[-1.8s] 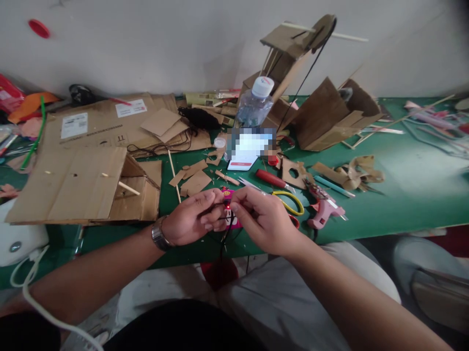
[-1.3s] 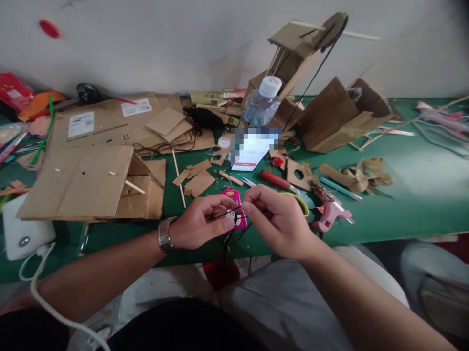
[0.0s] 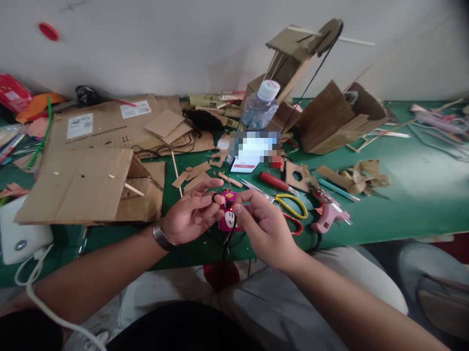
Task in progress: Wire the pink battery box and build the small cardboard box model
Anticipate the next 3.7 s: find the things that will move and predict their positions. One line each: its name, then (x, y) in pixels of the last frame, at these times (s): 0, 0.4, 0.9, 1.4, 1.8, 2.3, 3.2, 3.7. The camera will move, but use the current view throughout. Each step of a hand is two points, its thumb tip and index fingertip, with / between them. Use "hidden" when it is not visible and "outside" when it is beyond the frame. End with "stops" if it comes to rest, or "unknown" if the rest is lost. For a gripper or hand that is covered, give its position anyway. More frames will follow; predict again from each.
black string: (226, 205) (230, 206) (225, 206) (226, 207) (233, 206) (236, 205) (236, 197) (240, 201)
left hand: (214, 199)/(220, 183) (224, 205)/(231, 179) (215, 199)/(223, 181) (220, 192)/(218, 188) (226, 194)/(223, 193) (230, 209)/(235, 196) (213, 186)/(212, 196) (225, 202)/(225, 218)
right hand: (233, 203)/(236, 212) (235, 209)/(235, 211) (230, 212)/(229, 216) (230, 217)/(231, 220) (239, 208)/(241, 213) (243, 203)/(244, 206) (247, 197)/(246, 200) (252, 199)/(253, 203)

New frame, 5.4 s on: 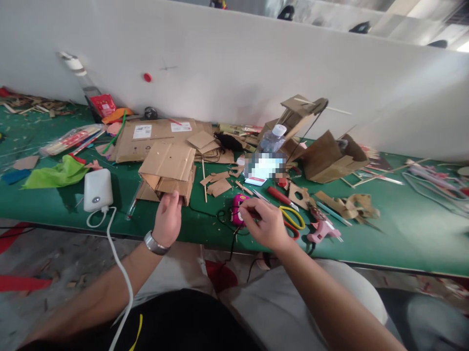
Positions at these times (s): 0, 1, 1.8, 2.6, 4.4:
black string: (238, 216) (242, 214) (239, 215) (238, 217) (271, 243)
small cardboard house model with skewer: (169, 173) (158, 164) (177, 170) (181, 177) (158, 173)
left hand: (177, 191)/(182, 191) (170, 182)/(168, 188) (182, 188)/(182, 191) (186, 197)/(184, 199) (266, 275)/(271, 255)
right hand: (242, 208)/(241, 211) (247, 208)/(246, 211) (243, 210)/(242, 213) (241, 210)/(239, 211) (326, 232)/(307, 240)

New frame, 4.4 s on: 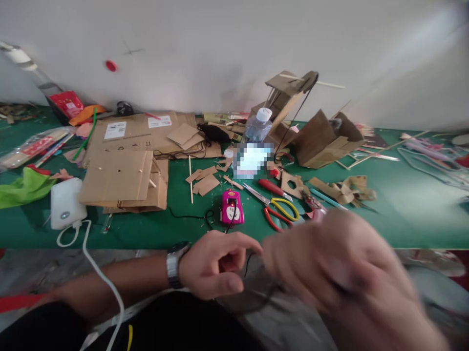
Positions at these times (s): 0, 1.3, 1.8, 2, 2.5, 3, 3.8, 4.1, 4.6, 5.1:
black string: (251, 257) (222, 216) (224, 215) (225, 209) (229, 205) (226, 213) (227, 208) (228, 211) (226, 205) (226, 200)
left hand: (246, 298)/(257, 264) (220, 210)/(223, 215) (221, 207)/(227, 217) (221, 200)/(223, 213) (222, 199)/(223, 210) (227, 204)/(216, 219) (229, 199)/(222, 215) (229, 209)/(221, 223) (227, 201)/(218, 215) (223, 196)/(224, 204)
right hand: (313, 254)/(292, 257) (221, 209)/(217, 221) (223, 206)/(221, 217) (228, 201)/(231, 215) (231, 209)/(230, 198) (227, 220)/(221, 217) (238, 206)/(230, 212) (237, 207)/(229, 213) (229, 208)/(225, 203) (232, 202)/(232, 204)

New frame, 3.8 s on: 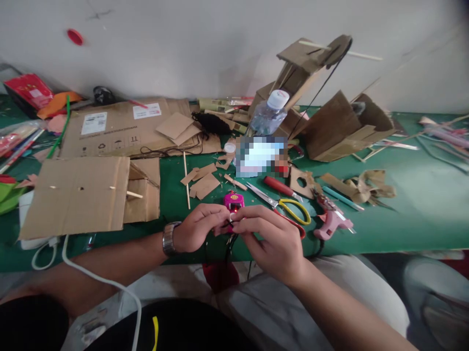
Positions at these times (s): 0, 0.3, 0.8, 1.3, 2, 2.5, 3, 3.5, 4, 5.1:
black string: (230, 224) (230, 227) (228, 220) (228, 215) (229, 217) (232, 218) (231, 222) (233, 224) (234, 221) (235, 213)
left hand: (232, 212)/(223, 230) (232, 224)/(223, 240) (230, 216)/(219, 230) (224, 210)/(226, 218) (227, 212)/(229, 211) (232, 220)/(231, 217) (230, 220)/(233, 220) (232, 223)/(230, 221) (230, 216)/(228, 218) (228, 206)/(227, 208)
right hand: (243, 222)/(234, 231) (242, 223)/(233, 232) (233, 224)/(227, 220) (236, 216)/(236, 219) (235, 221)/(231, 223) (237, 219)/(238, 223) (232, 223)/(231, 218) (231, 224)/(232, 223) (231, 222)/(234, 224) (232, 216)/(237, 213)

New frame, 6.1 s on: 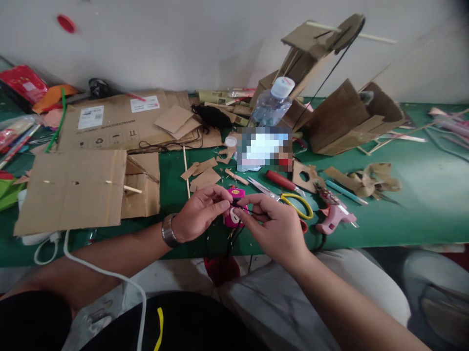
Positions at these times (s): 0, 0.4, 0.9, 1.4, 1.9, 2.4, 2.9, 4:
left hand: (232, 201)/(229, 201) (237, 213)/(232, 204) (240, 221)/(238, 206) (235, 207)/(234, 204) (235, 204)/(236, 206) (234, 205)/(236, 206) (234, 206)/(233, 208) (233, 205)/(232, 207)
right hand: (236, 208)/(237, 205) (237, 211)/(235, 210) (239, 213)/(232, 213) (235, 213)/(229, 210) (236, 211)/(231, 209) (236, 210)/(235, 219) (241, 205)/(234, 205) (240, 214)/(237, 209)

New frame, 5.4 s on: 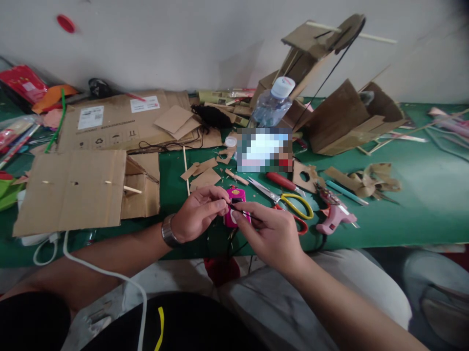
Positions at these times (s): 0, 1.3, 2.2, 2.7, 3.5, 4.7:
left hand: (229, 202)/(226, 202) (234, 210)/(233, 207) (235, 205)/(233, 207) (234, 205)/(231, 209) (233, 204)/(231, 209) (231, 210)/(230, 206)

